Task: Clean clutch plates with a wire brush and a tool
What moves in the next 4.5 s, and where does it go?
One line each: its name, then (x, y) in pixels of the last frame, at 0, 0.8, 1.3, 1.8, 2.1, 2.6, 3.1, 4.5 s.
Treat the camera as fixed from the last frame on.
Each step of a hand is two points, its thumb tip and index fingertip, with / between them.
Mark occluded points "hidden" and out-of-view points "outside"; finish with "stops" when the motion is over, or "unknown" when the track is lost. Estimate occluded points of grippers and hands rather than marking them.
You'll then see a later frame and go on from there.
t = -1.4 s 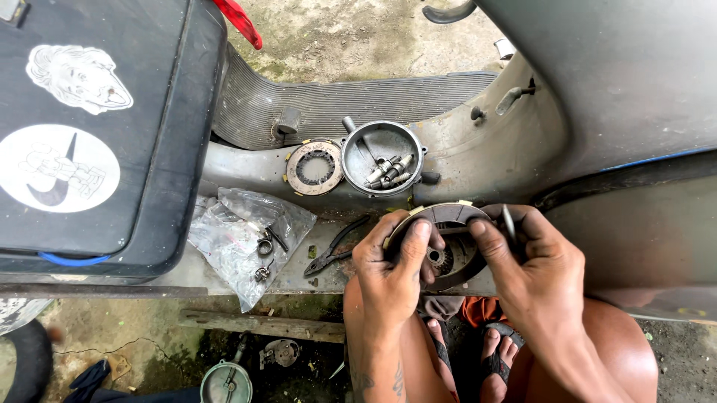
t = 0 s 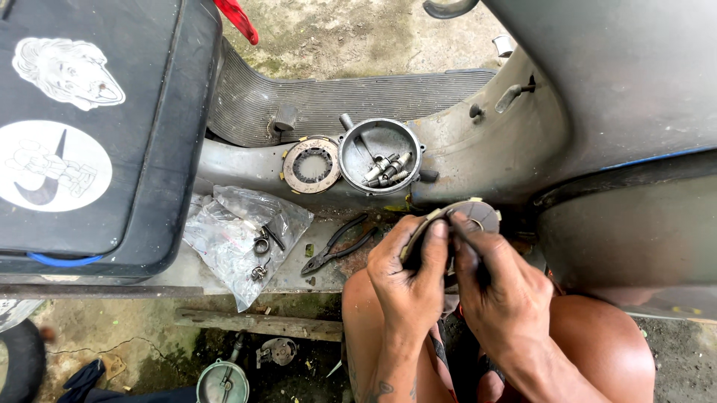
dark grooved clutch friction plate: (450, 241) (444, 240) (432, 237) (448, 241) (451, 242) (451, 243) (452, 243) (442, 243)
thin metal scraper tool: (457, 229) (451, 228) (440, 243) (449, 233) (453, 231) (453, 232) (454, 233) (527, 220)
left hand: (437, 226)/(447, 225) (431, 223)/(441, 223) (404, 220)/(415, 238) (430, 225)/(438, 235) (434, 225)/(442, 232) (440, 227)/(447, 226) (440, 227)/(447, 226) (413, 231)/(421, 235)
right hand: (463, 241)/(461, 221) (459, 245)/(453, 222) (444, 259)/(454, 232) (456, 250)/(458, 228) (458, 246)/(460, 227) (460, 245)/(462, 227) (459, 244)/(462, 224) (487, 220)/(492, 223)

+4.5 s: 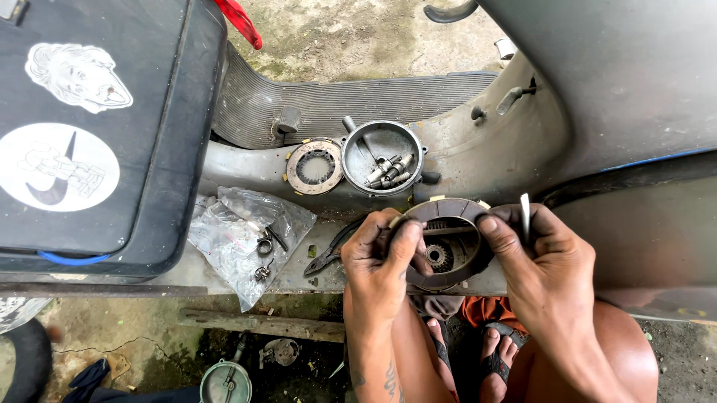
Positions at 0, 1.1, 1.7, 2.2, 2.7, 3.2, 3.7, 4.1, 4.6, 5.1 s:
dark grooved clutch friction plate: (441, 243) (447, 239) (451, 241) (448, 241) (454, 243) (457, 240) (453, 239) (450, 241) (456, 241) (433, 235)
thin metal scraper tool: (525, 219) (451, 234) (456, 228) (455, 230) (458, 234) (461, 231) (458, 233) (455, 234) (461, 227) (516, 223)
left hand: (412, 231)/(420, 235) (425, 226)/(440, 226) (429, 226)/(442, 222) (429, 226)/(444, 222) (434, 228)/(448, 228) (439, 228)/(452, 224) (436, 228)/(447, 221) (430, 228)/(443, 221) (437, 229)/(448, 222) (389, 223)/(407, 233)
right hand: (486, 220)/(491, 223) (458, 250)/(463, 229) (460, 246)/(463, 224) (459, 249)/(464, 226) (463, 249)/(468, 227) (467, 245)/(473, 229) (464, 247)/(468, 231) (458, 249)/(465, 233) (462, 243)/(468, 229) (499, 227)/(510, 197)

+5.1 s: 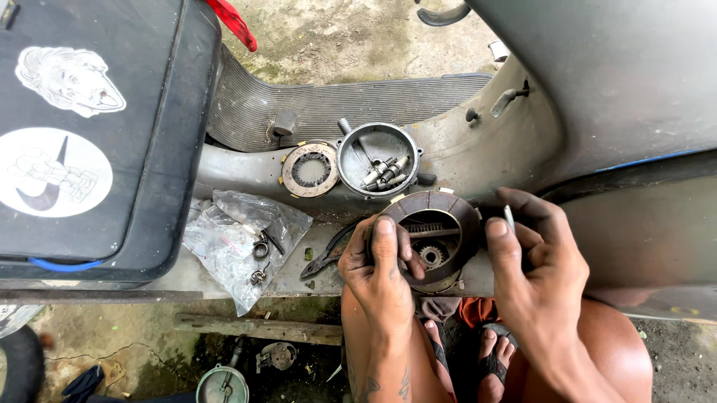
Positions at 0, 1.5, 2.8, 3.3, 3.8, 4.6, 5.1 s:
dark grooved clutch friction plate: (428, 236) (440, 240) (440, 241) (442, 241) (434, 237) (441, 239) (444, 240)
thin metal scraper tool: (510, 223) (448, 231) (441, 234) (446, 234) (504, 218) (451, 235) (450, 228)
left hand: (384, 224)/(403, 234) (419, 227)/(433, 231) (414, 228)/(427, 243) (422, 228)/(437, 232) (390, 227)/(408, 241) (413, 226)/(427, 232) (421, 229)/(434, 226)
right hand: (493, 227)/(504, 197) (457, 249)/(458, 223) (449, 251)/(449, 229) (456, 247)/(454, 225) (491, 218)/(492, 209) (453, 252)/(456, 222) (454, 248)/(458, 217)

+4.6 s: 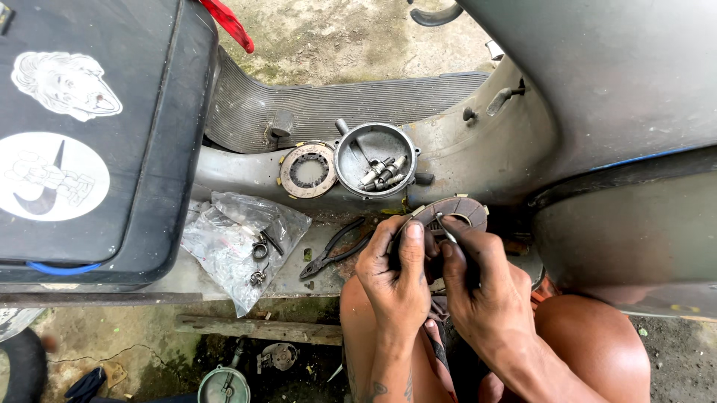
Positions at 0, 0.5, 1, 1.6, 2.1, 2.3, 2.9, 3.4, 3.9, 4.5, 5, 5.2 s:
thin metal scraper tool: (449, 235) (448, 228) (449, 231) (501, 215) (449, 237) (446, 236) (446, 234) (440, 235) (498, 219) (503, 220) (445, 234) (440, 232)
left hand: (410, 227)/(425, 232) (418, 229)/(431, 226) (397, 226)/(414, 236) (407, 235)/(418, 226) (408, 229)/(423, 230) (412, 229)/(425, 230) (423, 233)/(436, 224) (417, 230)/(428, 221) (382, 230)/(398, 230) (400, 227)/(415, 235) (414, 226)/(425, 215) (415, 227)/(426, 215)
right hand: (451, 252)/(454, 221) (452, 248)/(455, 217) (452, 253)/(452, 221) (478, 222)/(483, 216) (450, 259)/(465, 224) (452, 257)/(455, 228) (455, 252)/(457, 229) (450, 253)/(452, 232) (482, 220)/(478, 231) (492, 231)/(498, 208) (448, 252)/(448, 221) (448, 254)/(447, 225)

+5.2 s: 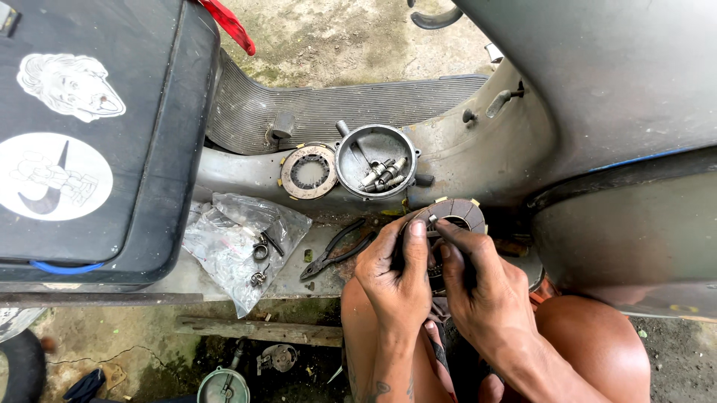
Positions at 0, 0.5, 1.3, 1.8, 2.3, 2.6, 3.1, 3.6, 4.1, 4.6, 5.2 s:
dark grooved clutch friction plate: (438, 240) (435, 239) (442, 240) (438, 241) (439, 240) (440, 241) (443, 242) (443, 241) (420, 239) (436, 243) (437, 243)
thin metal scraper tool: (440, 232) (436, 231) (513, 215) (438, 237) (444, 231) (444, 231) (445, 233) (445, 232) (487, 228) (504, 220) (439, 237)
left hand: (415, 226)/(426, 214) (411, 225)/(423, 213) (406, 231)/(416, 236) (409, 228)/(418, 216) (417, 230)/(424, 219) (419, 231)/(426, 220) (422, 231)/(428, 220) (424, 231)/(431, 219) (377, 234)/(392, 230) (402, 229)/(410, 231) (413, 229)/(424, 222)
right hand: (448, 253)/(447, 225) (445, 251)/(443, 224) (485, 219)/(488, 231) (447, 259)/(451, 229) (451, 251)/(451, 226) (453, 250)/(450, 226) (453, 251)/(452, 228) (455, 250)/(455, 226) (473, 242)/(480, 214) (476, 224)/(481, 233) (449, 256)/(447, 227)

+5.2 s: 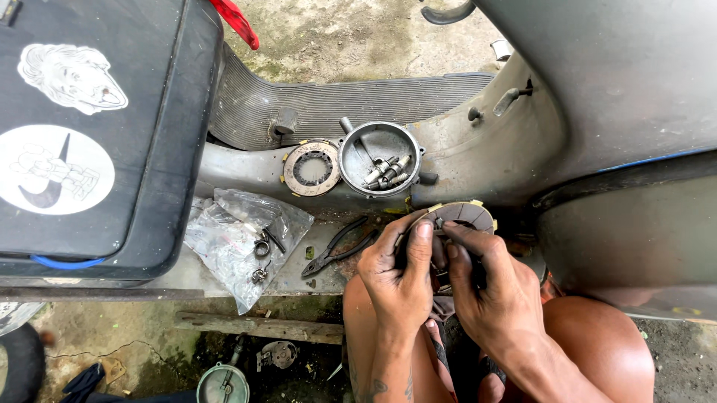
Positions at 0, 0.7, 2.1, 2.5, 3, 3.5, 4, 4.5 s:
thin metal scraper tool: (446, 235) (452, 228) (513, 216) (464, 230) (453, 233) (454, 232) (441, 235) (500, 218)
left hand: (422, 226)/(433, 219) (432, 225)/(440, 216) (410, 225)/(421, 236) (423, 223)/(436, 219) (425, 225)/(437, 212) (426, 224)/(441, 217) (420, 226)/(431, 218) (391, 235)/(406, 222)
right hand: (456, 254)/(455, 226) (459, 251)/(458, 223) (493, 217)/(495, 228) (466, 248)/(479, 218) (455, 250)/(458, 221) (455, 250)/(459, 222) (449, 256)/(448, 225) (481, 226)/(481, 222)

